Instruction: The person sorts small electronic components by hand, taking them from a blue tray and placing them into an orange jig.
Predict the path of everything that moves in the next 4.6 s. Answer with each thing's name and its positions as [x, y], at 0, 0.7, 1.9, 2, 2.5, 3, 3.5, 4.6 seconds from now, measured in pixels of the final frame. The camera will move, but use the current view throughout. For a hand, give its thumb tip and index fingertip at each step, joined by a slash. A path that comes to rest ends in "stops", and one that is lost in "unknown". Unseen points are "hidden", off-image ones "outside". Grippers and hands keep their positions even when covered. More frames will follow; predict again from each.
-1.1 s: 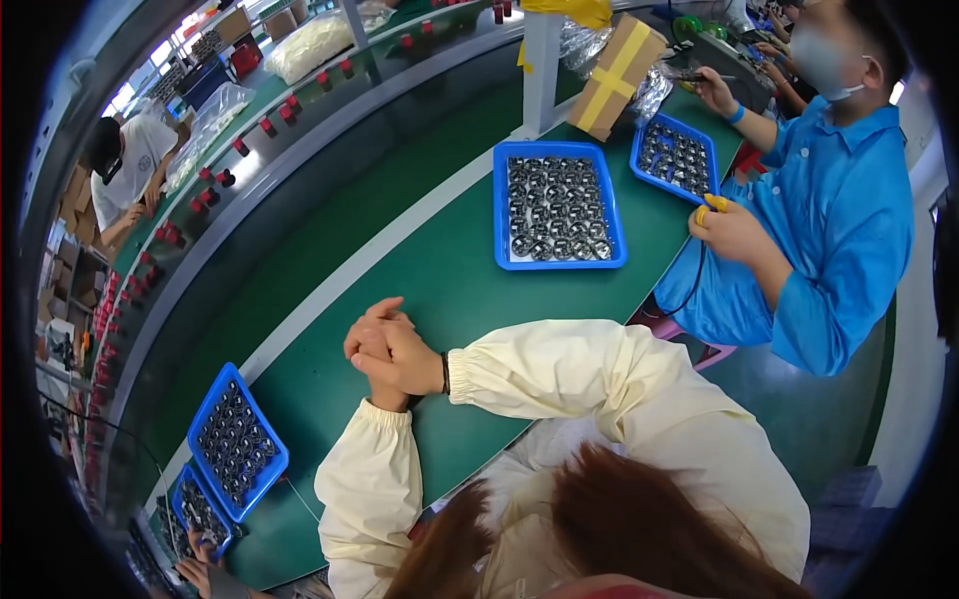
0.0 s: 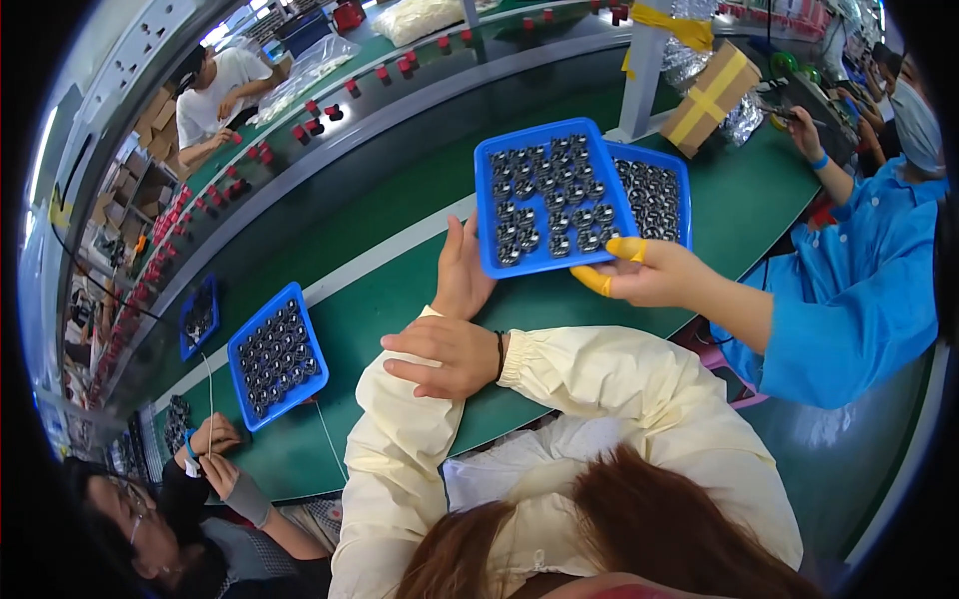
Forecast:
blue tray partly filled with round electronic components: [551, 198] [541, 212] [557, 279] [555, 276] [541, 264] [490, 258] [501, 273] [577, 327]
left hand: [441, 216]/[488, 202] [460, 224]/[487, 198] [457, 269]/[486, 270] [457, 265]/[486, 268] [400, 265]/[463, 249] [370, 292]/[439, 239] [376, 291]/[422, 254] [451, 270]/[519, 262]
right hand: [410, 393]/[384, 367] [600, 392]/[580, 352] [670, 220]/[650, 208] [713, 229]/[697, 212] [712, 238]/[692, 220] [583, 205]/[556, 215] [597, 186]/[557, 206] [581, 193]/[563, 228]

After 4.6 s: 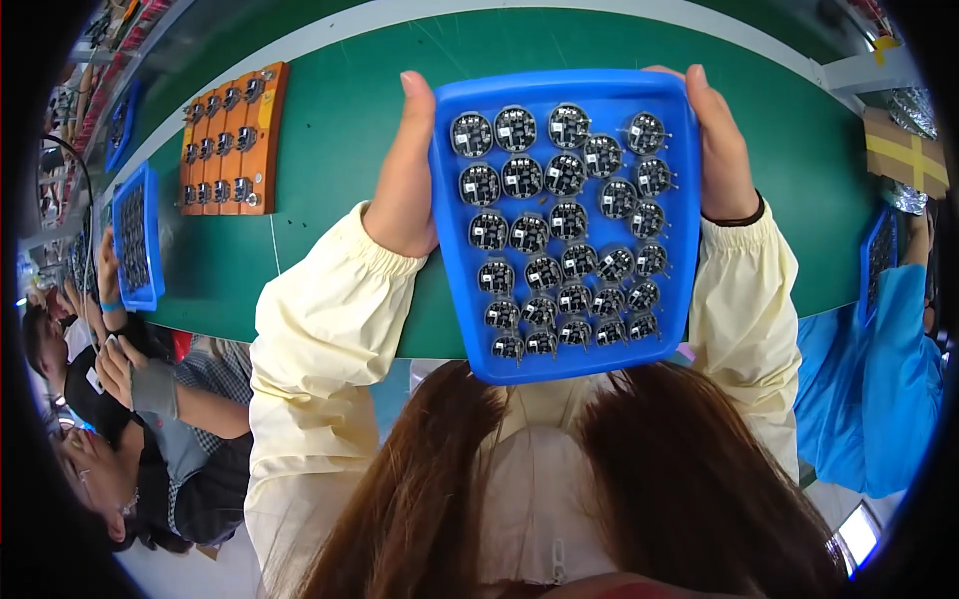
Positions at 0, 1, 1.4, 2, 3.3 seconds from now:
blue tray partly filled with round electronic components: [566, 222] [560, 213] [558, 209] [552, 212] [543, 205]
left hand: [402, 71]/[532, 97] [405, 60]/[516, 87] [381, 65]/[523, 79] [388, 59]/[521, 86] [386, 53]/[517, 82]
right hand: [693, 62]/[630, 87] [676, 52]/[617, 98] [671, 46]/[614, 91] [671, 45]/[611, 97] [679, 38]/[600, 87]

